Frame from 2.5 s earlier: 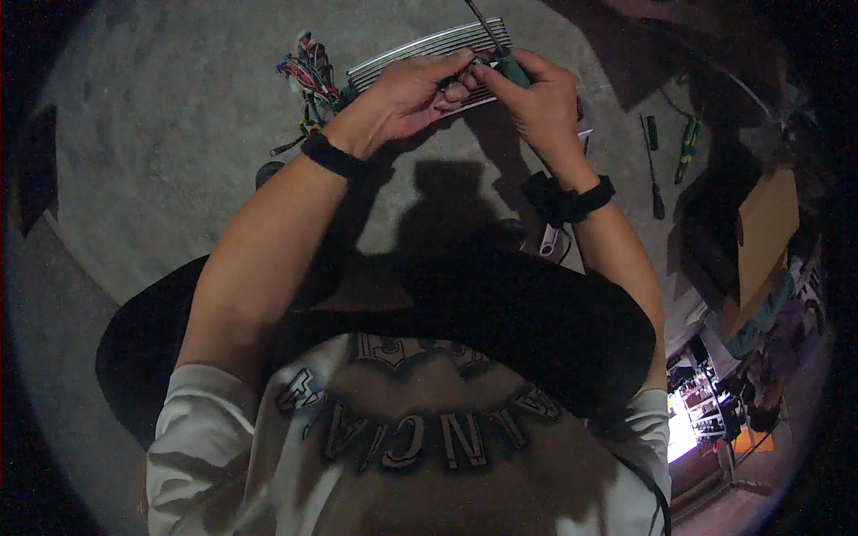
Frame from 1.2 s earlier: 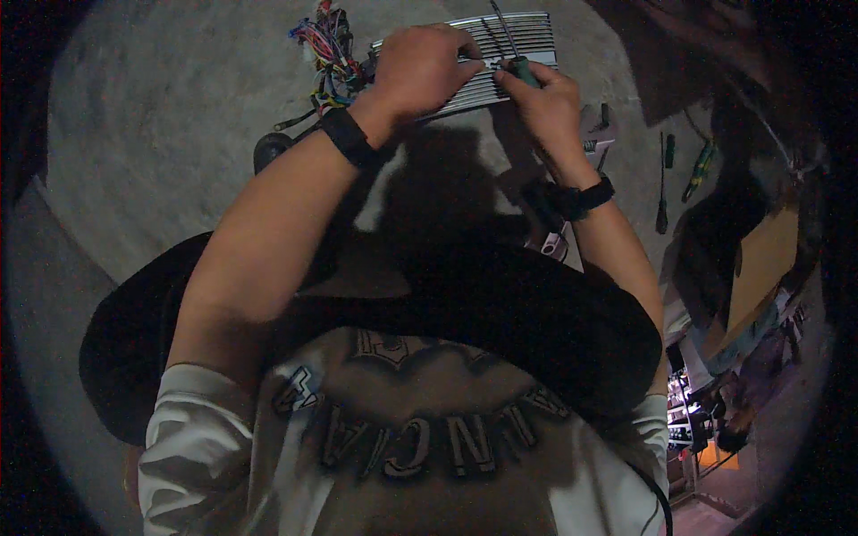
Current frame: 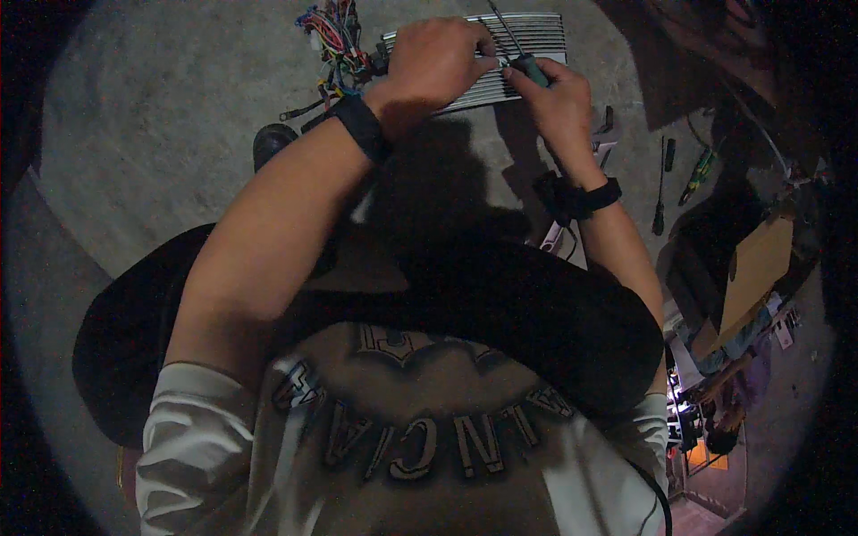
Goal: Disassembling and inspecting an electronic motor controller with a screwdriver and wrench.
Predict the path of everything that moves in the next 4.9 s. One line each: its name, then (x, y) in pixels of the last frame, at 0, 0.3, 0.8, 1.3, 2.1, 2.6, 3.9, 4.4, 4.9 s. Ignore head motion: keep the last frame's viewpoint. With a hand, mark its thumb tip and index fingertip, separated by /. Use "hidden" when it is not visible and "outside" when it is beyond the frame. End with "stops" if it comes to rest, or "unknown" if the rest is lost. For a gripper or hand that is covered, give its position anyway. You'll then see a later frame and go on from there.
green-handled screwdriver: (521, 58) (520, 54) (541, 62) (564, 111) (562, 107) (553, 103) (547, 91) stops
left hand: (496, 65)/(481, 48) (498, 65)/(480, 48) (497, 66)/(480, 52) (496, 62)/(479, 49) (496, 60)/(480, 47) (498, 60)/(482, 47) (498, 63)/(481, 52) (476, 72)/(460, 40) (479, 77)/(465, 37)
right hand: (507, 71)/(519, 68) (502, 69)/(516, 63) (528, 81)/(545, 71) (573, 136)/(581, 114) (569, 130)/(577, 109) (569, 134)/(566, 101) (554, 104)/(561, 97) (555, 124)/(556, 106) (554, 108)/(563, 106)

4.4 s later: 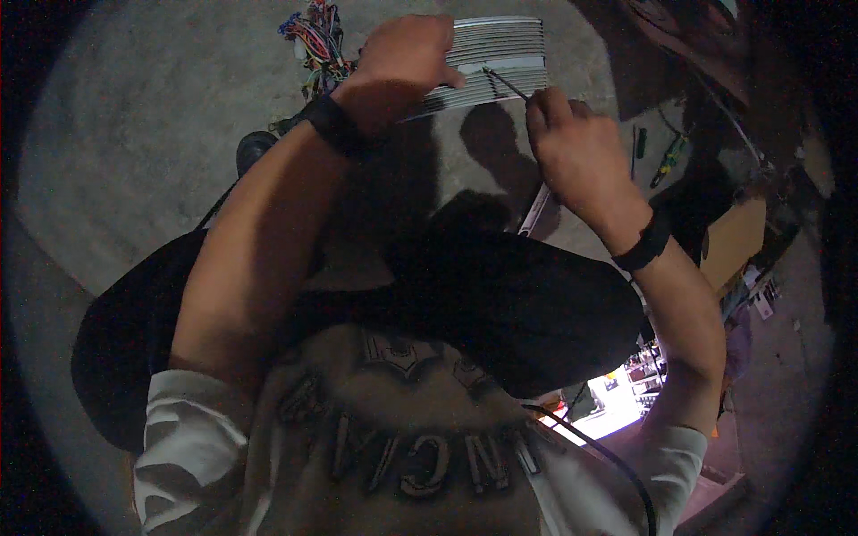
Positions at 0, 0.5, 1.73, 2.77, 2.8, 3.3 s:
green-handled screwdriver: (528, 99) (527, 100) (531, 100) (518, 133) (518, 134) (511, 141)
black and red screwdriver: (554, 192) (554, 192) (554, 192) (554, 192) (554, 192) (566, 167)
right hand: (536, 129)/(536, 111) (535, 113)/(542, 110) (534, 110)/(545, 94) (506, 140)/(518, 136) (504, 140)/(517, 137) (556, 170)/(566, 169)

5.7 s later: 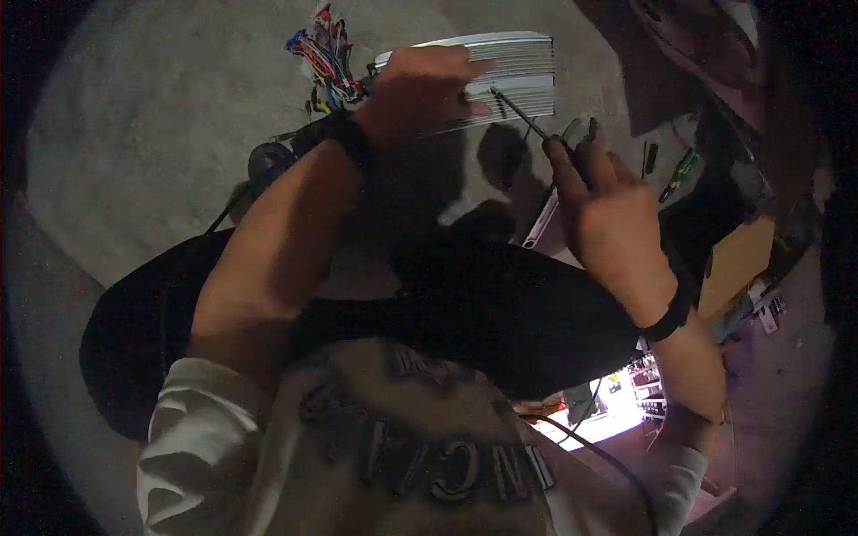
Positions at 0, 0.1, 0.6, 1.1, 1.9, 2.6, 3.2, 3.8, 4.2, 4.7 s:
black and red screwdriver: (555, 145) (552, 140) (560, 128) (553, 129) (552, 145) (548, 148) (547, 141) (554, 140) stops
right hand: (576, 189)/(559, 147) (570, 190)/(557, 144) (575, 144)/(577, 137) (588, 176)/(581, 129) (563, 176)/(559, 140) (569, 200)/(553, 146) (552, 162)/(554, 146) (572, 180)/(572, 131) (571, 203)/(549, 141) (556, 163)/(560, 128)

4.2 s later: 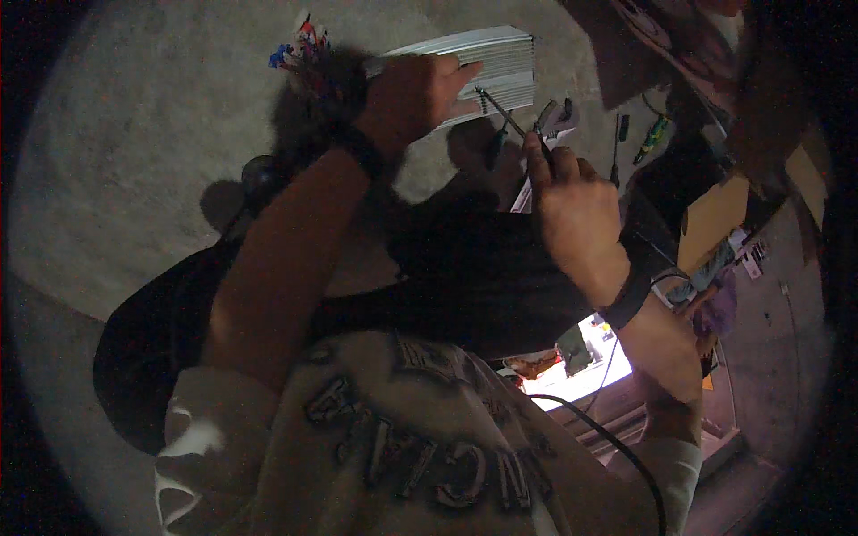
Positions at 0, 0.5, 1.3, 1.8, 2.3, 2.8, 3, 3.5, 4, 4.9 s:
black and red screwdriver: (534, 143) (538, 146) (537, 141) (536, 143) (542, 147) (538, 185) (537, 185) (531, 181) (515, 181) (509, 173)
small metal screw: (479, 90) (483, 90) (480, 91) (478, 91) (486, 97) (473, 134) (470, 134) (465, 133) (459, 133) (458, 127)
left hand: (470, 105)/(475, 64) (475, 107)/(478, 64) (469, 104)/(474, 63) (469, 104)/(471, 64) (470, 95)/(469, 50) (428, 86)/(434, 55) (439, 75)/(433, 55) (446, 75)/(435, 57) (446, 77)/(437, 62) (449, 82)/(437, 70)
right hand: (552, 189)/(532, 136) (539, 158)/(541, 125) (561, 179)/(544, 124) (554, 174)/(539, 127) (546, 148)/(548, 132) (550, 183)/(545, 162) (552, 183)/(542, 163) (551, 182)/(536, 158) (536, 184)/(530, 163) (525, 180)/(528, 166)

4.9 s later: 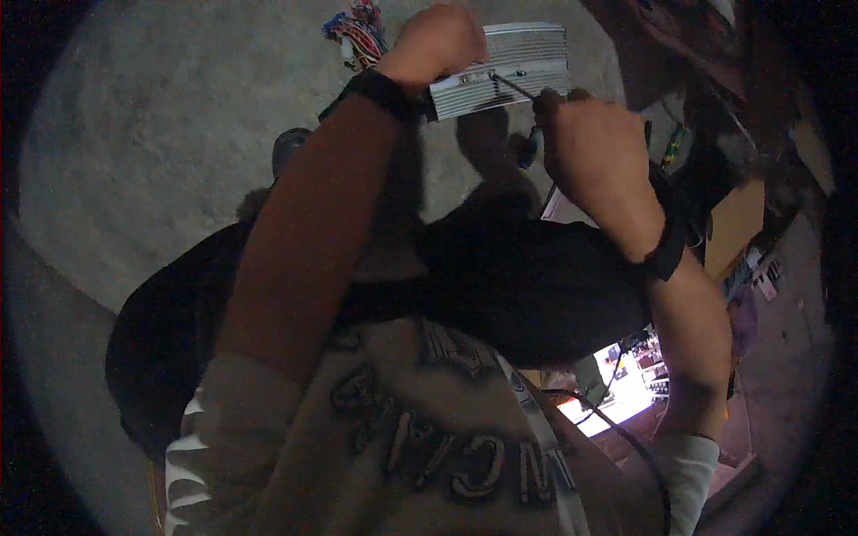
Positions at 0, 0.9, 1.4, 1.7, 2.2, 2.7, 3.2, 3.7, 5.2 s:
black and red screwdriver: (542, 103) (630, 109) (607, 144) (588, 145) (591, 162) stops
left hand: (482, 56)/(471, 48) (485, 41)/(470, 32) (528, 38)/outside (502, 92)/(483, 4) (500, 92)/(488, 14) (590, 196)/(588, 150) (619, 324)/(622, 306) (552, 300)/(541, 274) (328, 471)/(329, 453)
right hand: (555, 122)/(557, 113) (630, 111)/(626, 94) (600, 147)/(608, 140) (575, 149)/(586, 146) (571, 161)/(589, 159) (565, 190)/(577, 190) (584, 223)/(588, 228) (619, 324)/(611, 335) unknown

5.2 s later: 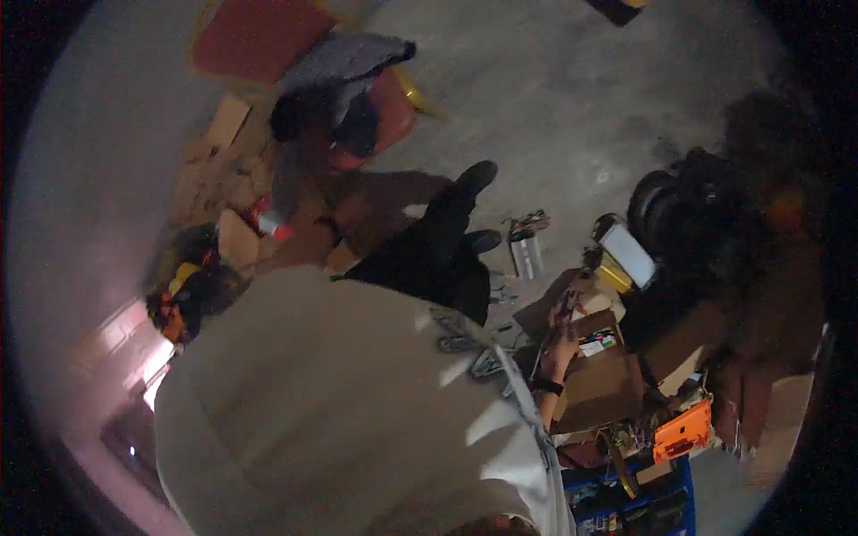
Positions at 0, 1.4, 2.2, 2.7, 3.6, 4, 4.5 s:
left hand: (376, 205)/(368, 202) (405, 97)/(399, 99) outside outside outside outside (717, 7)/outside
right hand: (562, 320)/(563, 311) (694, 112)/(688, 116) (641, 177)/(633, 183) (677, 141)/(670, 144) (548, 63)/(537, 62) (541, 21)/(528, 19) (518, 30)/(506, 30)

